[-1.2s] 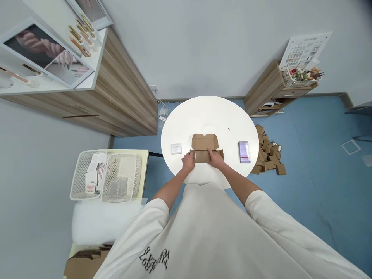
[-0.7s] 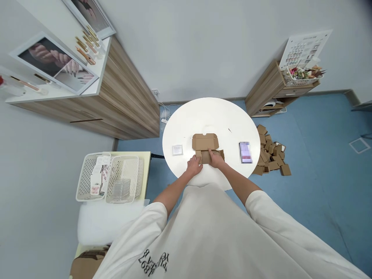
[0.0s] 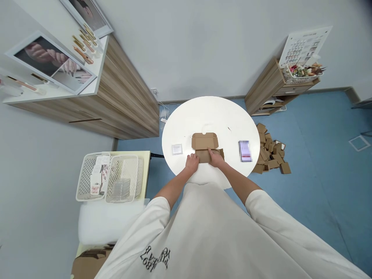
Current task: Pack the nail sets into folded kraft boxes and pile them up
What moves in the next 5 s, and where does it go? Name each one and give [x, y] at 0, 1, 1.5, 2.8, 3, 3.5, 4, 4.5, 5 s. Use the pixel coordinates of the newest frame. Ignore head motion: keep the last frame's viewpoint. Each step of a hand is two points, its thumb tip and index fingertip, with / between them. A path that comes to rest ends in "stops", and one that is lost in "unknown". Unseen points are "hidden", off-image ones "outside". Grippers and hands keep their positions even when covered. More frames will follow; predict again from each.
bubble-wrapped nail set: [177, 149] [177, 149] [177, 149] [177, 149] [177, 149] [177, 149] [177, 149] [182, 149] [205, 158]
left hand: [195, 163]/[197, 159] [198, 162]/[202, 150] [198, 162]/[202, 150] [197, 162]/[201, 151] [196, 162]/[200, 151] [187, 155]/[187, 151] [177, 151]/[171, 150] [181, 151]/[180, 152] [201, 159]/[203, 156]
right hand: [210, 163]/[209, 147] [220, 160]/[220, 151] [217, 157]/[214, 150] [212, 164]/[213, 157] [212, 163]/[210, 150] stops

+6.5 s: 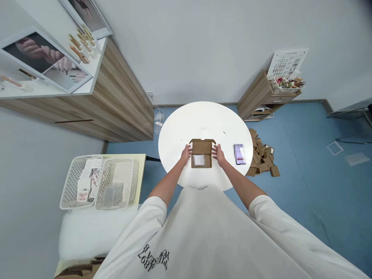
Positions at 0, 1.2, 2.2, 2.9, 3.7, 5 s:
left hand: [187, 145]/[191, 146] [192, 168]/[193, 160] [191, 154]/[194, 147] [193, 150]/[195, 146] [192, 158]/[194, 144] [193, 168]/[192, 158]
right hand: [219, 145]/[213, 146] [210, 167]/[209, 160] [213, 155]/[211, 147] [212, 149]/[210, 142] [206, 156]/[210, 144] [205, 166]/[207, 160]

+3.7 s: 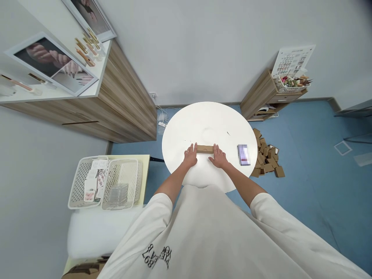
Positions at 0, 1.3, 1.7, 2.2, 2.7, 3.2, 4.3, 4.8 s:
kraft cardboard mailer box: [205, 149] [203, 161] [205, 158] [236, 161] [287, 170] hidden hidden hidden
left hand: [196, 158]/[197, 145] [197, 169]/[196, 159] [199, 167]/[198, 156] [229, 170]/[228, 159] [276, 175]/[278, 164] [275, 178]/[278, 168] [232, 176]/[231, 166] [191, 185]/[191, 176]
right hand: [209, 157]/[213, 145] [209, 167]/[211, 161] [213, 165]/[214, 158] [245, 170]/[244, 164] [292, 181]/[291, 175] [288, 187]/[284, 182] [247, 173]/[243, 169] [210, 179]/[206, 175]

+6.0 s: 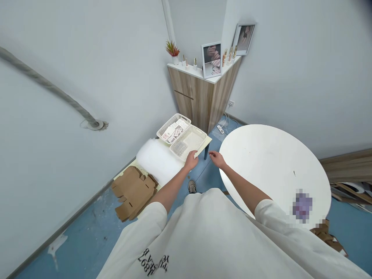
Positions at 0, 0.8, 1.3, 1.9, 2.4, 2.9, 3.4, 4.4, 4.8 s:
clear plastic nail set case: hidden [185, 146] [187, 145] [189, 144] [215, 146] [252, 174] [254, 180] [257, 176] [257, 178]
left hand: [196, 158]/[198, 151] [180, 147]/[183, 142] [180, 147]/[185, 143] [182, 144]/[188, 139] [211, 144]/[215, 141] [248, 175]/[253, 172] [252, 186]/[258, 186] [253, 178]/[257, 172] [252, 180]/[257, 174]
right hand: [211, 155]/[208, 153] [186, 147]/[185, 143] [188, 145]/[188, 142] [190, 141]/[190, 140] [219, 146]/[217, 144] [259, 178]/[256, 172] [261, 191]/[258, 184] [265, 184]/[266, 176] [264, 186]/[265, 179]

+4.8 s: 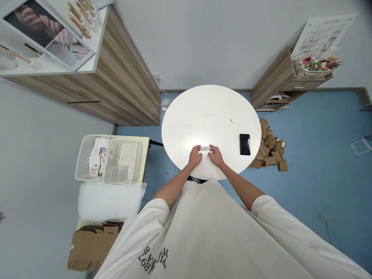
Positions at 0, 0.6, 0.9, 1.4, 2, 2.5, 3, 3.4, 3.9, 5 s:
clear plastic nail set case: [205, 148] [203, 149] [202, 149] [192, 146] stops
left hand: [199, 155]/[201, 147] [199, 163]/[201, 155] [198, 165]/[202, 156] [186, 161]/[190, 152] [184, 162]/[189, 152] [183, 177]/[185, 165] [179, 199]/[178, 186] [157, 212]/[155, 199] [132, 220]/[134, 208] [133, 233]/[139, 218]
right hand: [210, 154]/[209, 145] [209, 161]/[208, 153] [208, 162]/[206, 152] [194, 161]/[193, 150] [193, 163]/[195, 149] [201, 176]/[202, 164] [200, 190]/[199, 183] [175, 201]/[173, 193] [143, 212]/[143, 206] [139, 196]/[150, 184]

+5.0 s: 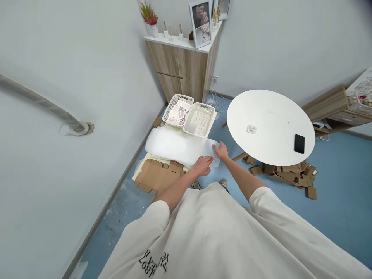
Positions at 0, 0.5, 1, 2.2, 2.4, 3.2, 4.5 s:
clear plastic nail set case: [251, 129] [251, 129] [251, 129] [251, 129] [251, 129] [251, 128] [266, 135]
bubble wrap sheet: [195, 150] [222, 145] [249, 135] [262, 134] stops
left hand: [209, 168]/[215, 159] [231, 160]/[236, 153] [258, 144]/[264, 136] [258, 139]/[261, 136] [253, 132]/[256, 129] [249, 129]/[252, 125] [265, 136]/[269, 133]
right hand: [214, 145]/[220, 142] [243, 143]/[241, 144] [274, 138]/[272, 137] [269, 141]/[265, 137] [267, 145]/[264, 140] [268, 146]/[265, 141] [274, 148]/[269, 147]

